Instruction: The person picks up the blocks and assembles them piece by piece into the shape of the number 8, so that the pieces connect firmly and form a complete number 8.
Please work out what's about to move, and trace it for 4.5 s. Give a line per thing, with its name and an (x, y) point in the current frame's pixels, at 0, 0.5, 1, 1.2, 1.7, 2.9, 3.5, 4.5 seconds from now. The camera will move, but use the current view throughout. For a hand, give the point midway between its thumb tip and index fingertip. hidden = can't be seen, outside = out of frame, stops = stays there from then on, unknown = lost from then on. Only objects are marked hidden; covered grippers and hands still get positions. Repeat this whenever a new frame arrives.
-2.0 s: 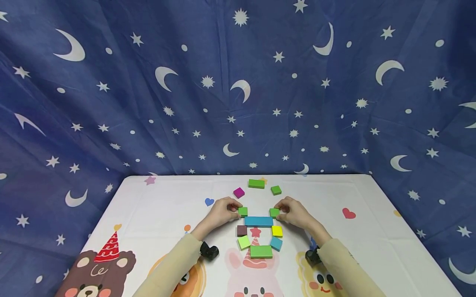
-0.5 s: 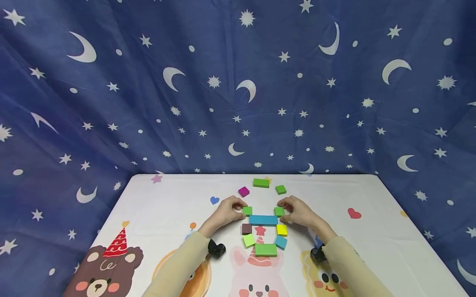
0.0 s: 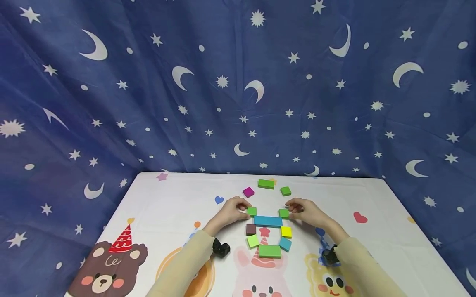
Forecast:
small green square block: (286, 191) (286, 191) (286, 191) (286, 191) (286, 191) (285, 192) (285, 195) (283, 201)
right hand: (287, 210) (289, 198) (287, 189) (286, 188) (286, 190) (285, 192) (285, 194) (283, 201)

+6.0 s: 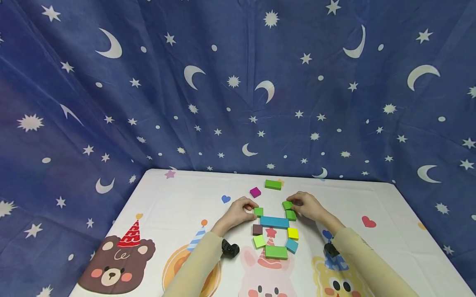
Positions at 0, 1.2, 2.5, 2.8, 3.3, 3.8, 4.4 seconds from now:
left hand: (256, 212) (256, 210) (250, 189) (252, 187) (254, 189) stops

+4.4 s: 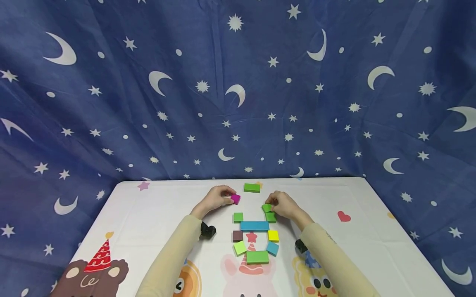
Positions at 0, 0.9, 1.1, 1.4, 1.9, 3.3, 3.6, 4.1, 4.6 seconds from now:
magenta square block: (235, 199) (240, 204) stops
left hand: (234, 198) (239, 204) stops
right hand: (269, 207) (269, 207) (269, 207) (269, 207) (269, 207) (268, 207) (268, 205) (268, 200) (259, 189)

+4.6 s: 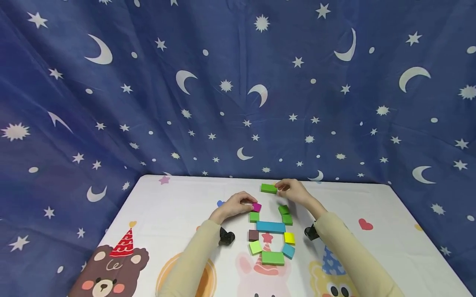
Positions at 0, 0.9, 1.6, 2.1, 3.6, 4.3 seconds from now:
green rectangular block: (269, 189) (269, 188) (269, 188) (269, 188) (269, 199) hidden
right hand: (276, 190) (266, 187) (266, 188) (267, 188) (265, 199) unknown

